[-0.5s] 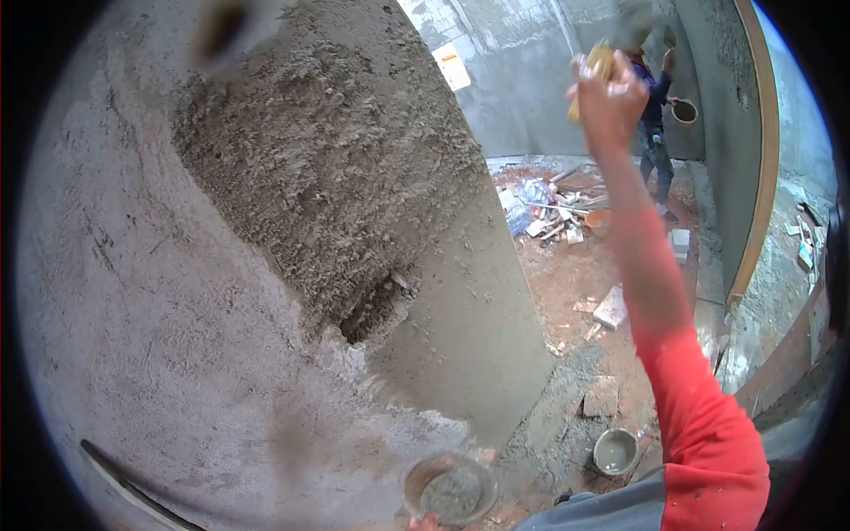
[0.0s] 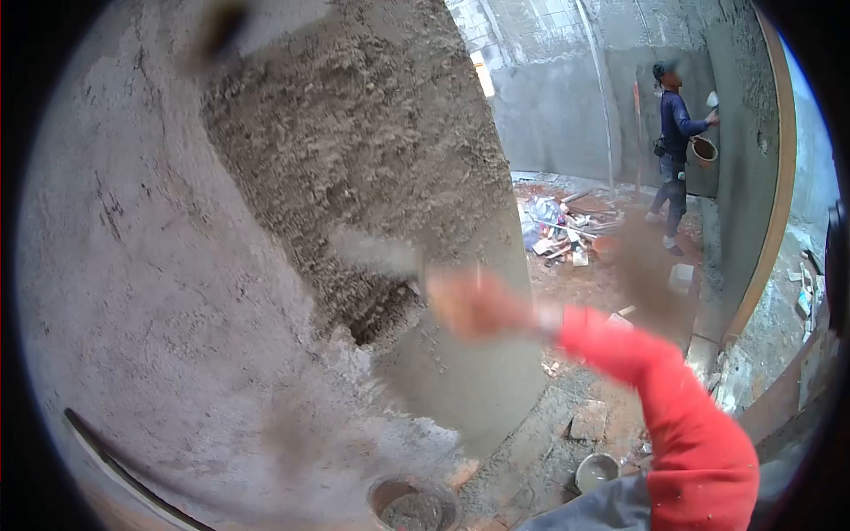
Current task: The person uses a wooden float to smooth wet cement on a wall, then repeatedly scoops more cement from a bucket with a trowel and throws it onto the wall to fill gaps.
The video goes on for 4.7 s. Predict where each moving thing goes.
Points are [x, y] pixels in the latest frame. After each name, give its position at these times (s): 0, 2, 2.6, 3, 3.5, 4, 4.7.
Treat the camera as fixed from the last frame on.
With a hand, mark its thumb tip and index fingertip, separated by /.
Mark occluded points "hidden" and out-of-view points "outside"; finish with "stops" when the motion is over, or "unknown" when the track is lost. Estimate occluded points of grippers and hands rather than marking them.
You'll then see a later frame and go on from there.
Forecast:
wooden-handled trowel: [405, 264] [415, 292] [481, 479] [473, 492] [430, 440] outside [474, 481]
cement bucket with wire handle: [413, 508] [412, 518] [456, 484] [454, 473] [433, 484] [392, 518] [454, 489]
left hand: [403, 519]/[396, 520] outside [430, 498]/[429, 488] [428, 494]/[428, 482] [409, 505]/[405, 501] [372, 521]/[368, 518] [427, 504]/[423, 497]
right hand: [454, 283]/[453, 282] [453, 327]/[443, 303] [491, 498]/[491, 488] [478, 497]/[477, 499] [448, 452]/[435, 448] outside [495, 493]/[491, 484]

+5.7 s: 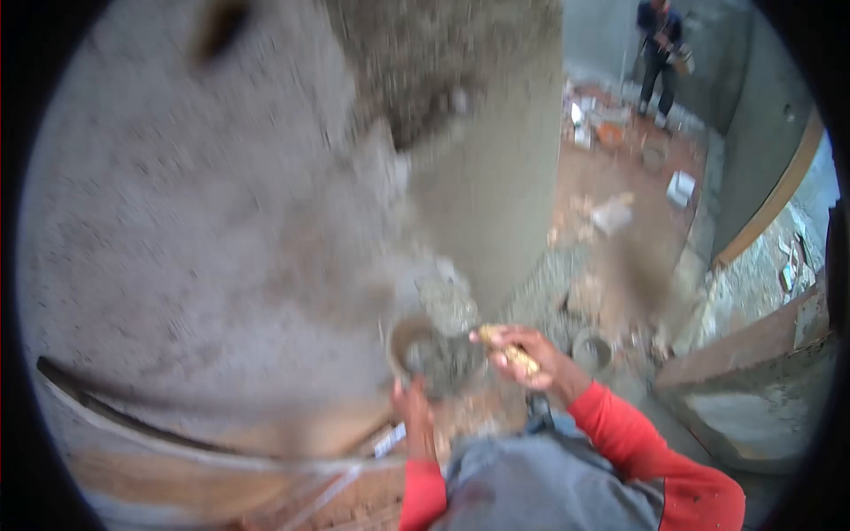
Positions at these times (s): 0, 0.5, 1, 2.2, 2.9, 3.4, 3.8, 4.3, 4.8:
wooden-handled trowel: [470, 323] hidden [387, 253] [551, 297] [519, 350] [499, 372] [495, 372] [506, 368] [503, 365]
cement bucket with wire handle: [436, 353] [387, 409] [403, 389] [524, 303] [488, 336] [451, 370] [454, 374] stops
left hand: [419, 377]/[410, 367] [374, 404]/[369, 400] [383, 408]/[381, 407] [486, 320]/[482, 286] [463, 364]/[459, 353] [430, 396]/[421, 384] [434, 401]/[425, 390] [442, 396]/[434, 387] [438, 396]/[431, 387]

